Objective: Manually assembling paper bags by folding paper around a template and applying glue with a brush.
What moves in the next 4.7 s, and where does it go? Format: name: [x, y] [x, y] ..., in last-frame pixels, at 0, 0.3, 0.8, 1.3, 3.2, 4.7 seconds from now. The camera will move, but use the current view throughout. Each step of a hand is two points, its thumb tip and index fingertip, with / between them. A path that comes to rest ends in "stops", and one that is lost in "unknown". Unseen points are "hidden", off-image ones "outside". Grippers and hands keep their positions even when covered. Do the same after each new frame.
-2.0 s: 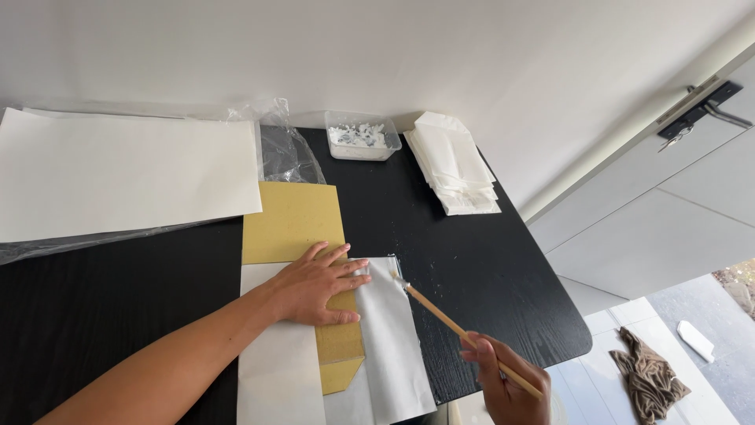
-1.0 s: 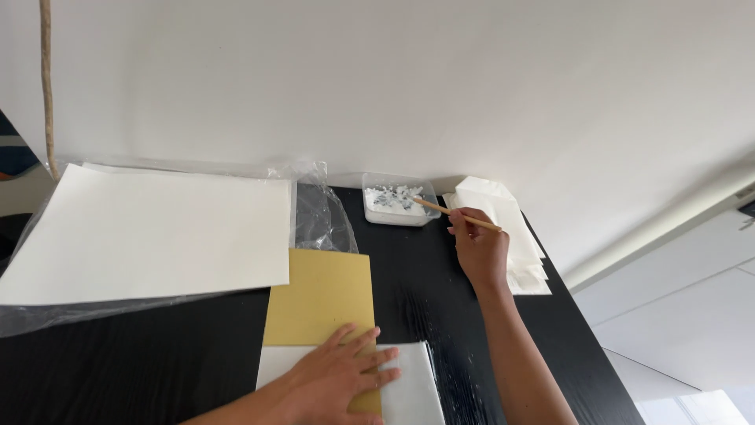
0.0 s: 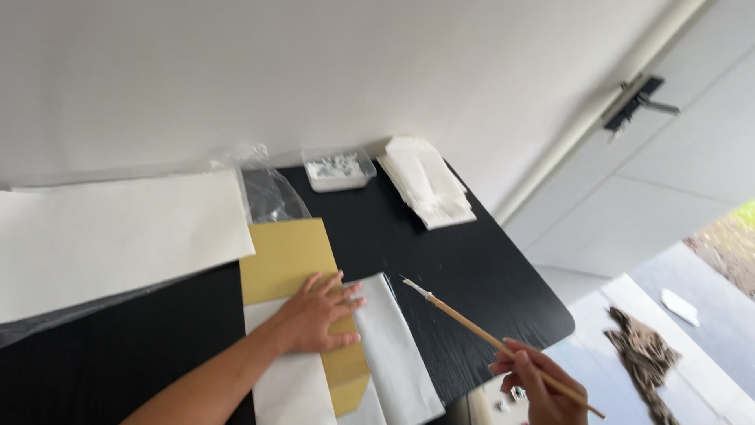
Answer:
wooden glue brush: [500, 346] [488, 390] [471, 379] [462, 385] outside [361, 174]
left hand: [355, 339]/[363, 301] [356, 336]/[362, 297] [355, 339]/[360, 299] [354, 341]/[359, 301] [351, 322]/[357, 300] [349, 341]/[352, 293]
right hand: [521, 356]/[509, 348] [508, 410]/[500, 394] [498, 407]/[491, 396] [488, 420]/[485, 409] outside [360, 179]/[359, 172]

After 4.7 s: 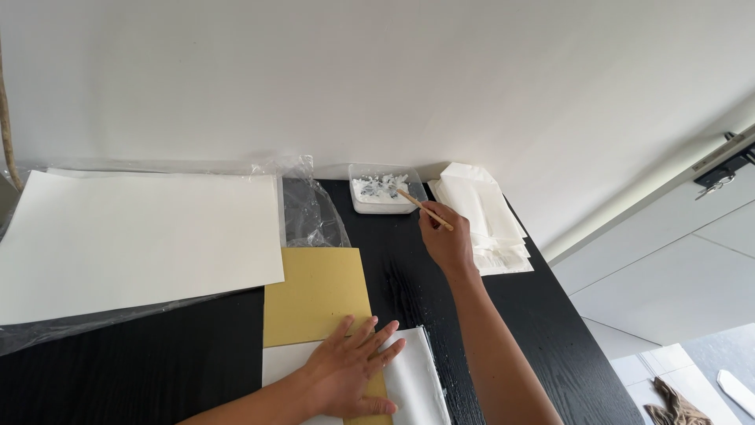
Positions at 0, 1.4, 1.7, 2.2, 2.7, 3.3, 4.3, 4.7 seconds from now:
wooden glue brush: [425, 209] [433, 170] [432, 187] [469, 194] outside outside outside outside
left hand: [395, 407]/[399, 343] [378, 368]/[402, 345] [377, 363]/[401, 345] [382, 373]/[405, 342] [403, 384]/[414, 341] stops
right hand: [423, 215]/[422, 206] [435, 176]/[430, 175] [434, 191]/[430, 189] [476, 191]/[470, 192] outside outside outside outside

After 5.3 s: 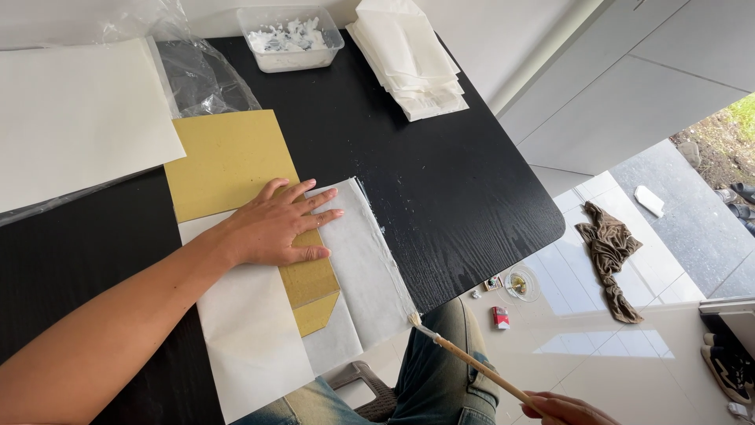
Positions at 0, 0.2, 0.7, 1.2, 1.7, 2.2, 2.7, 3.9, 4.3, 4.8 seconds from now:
wooden glue brush: [484, 371] [505, 355] [491, 342] [498, 384] [503, 368] [510, 378] [485, 364] [486, 354] [435, 261] [466, 315]
right hand: [542, 416]/[522, 402] [581, 396]/[559, 395] [501, 365]/[498, 345] outside/[534, 413] [533, 401]/[526, 390] [577, 423]/[552, 407] [578, 413]/[569, 385] [528, 365]/[524, 344] [437, 274]/[439, 255] [482, 343]/[476, 326]

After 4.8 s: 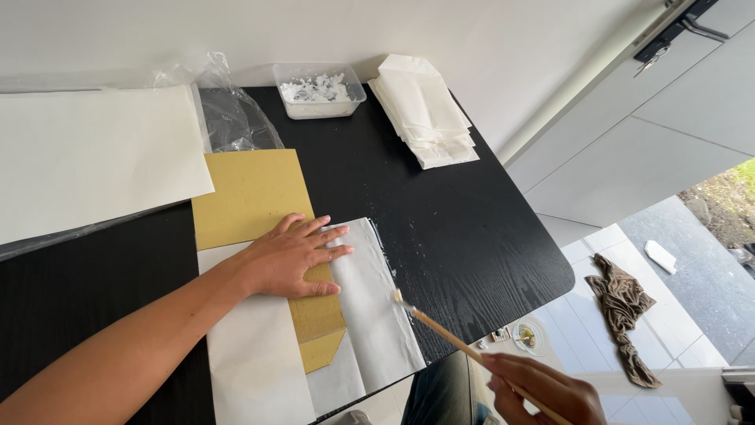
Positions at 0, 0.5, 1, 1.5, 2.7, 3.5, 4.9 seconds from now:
wooden glue brush: [478, 358] [495, 357] [426, 288] [469, 300] [410, 192] [396, 160] [411, 195]
right hand: [494, 388]/[488, 369] [501, 374]/[498, 351] [428, 307]/[428, 284] [483, 321]/[483, 310] [413, 179]/[416, 191] [402, 148]/[399, 158] [412, 177]/[418, 197]

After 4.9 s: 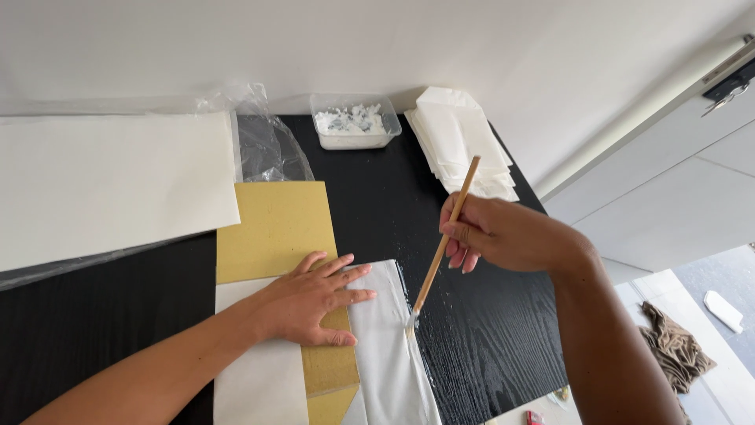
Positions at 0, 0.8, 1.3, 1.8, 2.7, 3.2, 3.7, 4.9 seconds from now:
wooden glue brush: [444, 243] [440, 219] [431, 187] [515, 309] [499, 414] outside [563, 415] [428, 146]
white paper sheet with folded sides: [323, 352] [323, 352] [323, 352] [323, 352] [323, 352] [323, 352] [323, 352] [327, 307]
left hand: [355, 341]/[368, 297] [355, 335]/[370, 289] [352, 337]/[367, 290] [355, 334]/[371, 286] [353, 334]/[369, 284] [353, 334]/[369, 285] [360, 319]/[368, 252] [345, 270]/[353, 237]
right hand: [445, 224]/[451, 244] [447, 200]/[449, 218] [439, 173]/[435, 186] [543, 331]/[539, 318] outside/[505, 424] outside outside [425, 233]/[396, 255]

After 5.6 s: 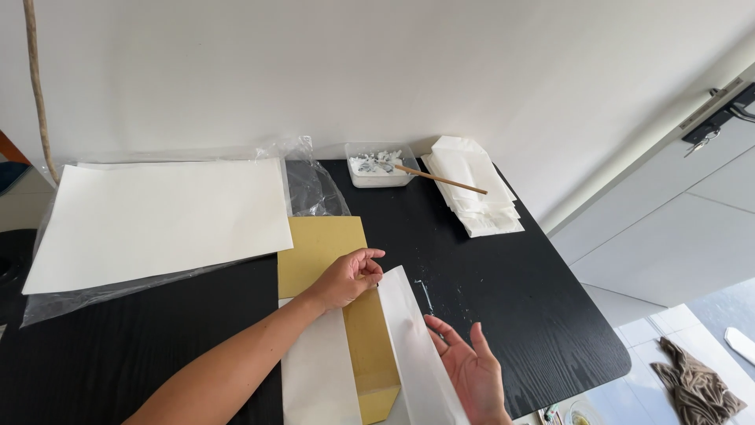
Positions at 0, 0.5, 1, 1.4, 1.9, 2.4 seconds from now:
left hand: [378, 278]/[384, 255] [379, 278]/[381, 247] [318, 360]/[304, 316] [350, 370]/[316, 301] [360, 378]/[323, 299] [364, 402]/[328, 314]
right hand: [479, 321]/[424, 320] [473, 337]/[431, 311] [470, 329]/[432, 318] [468, 325]/[428, 308] [467, 324]/[428, 304] [467, 325]/[421, 299]

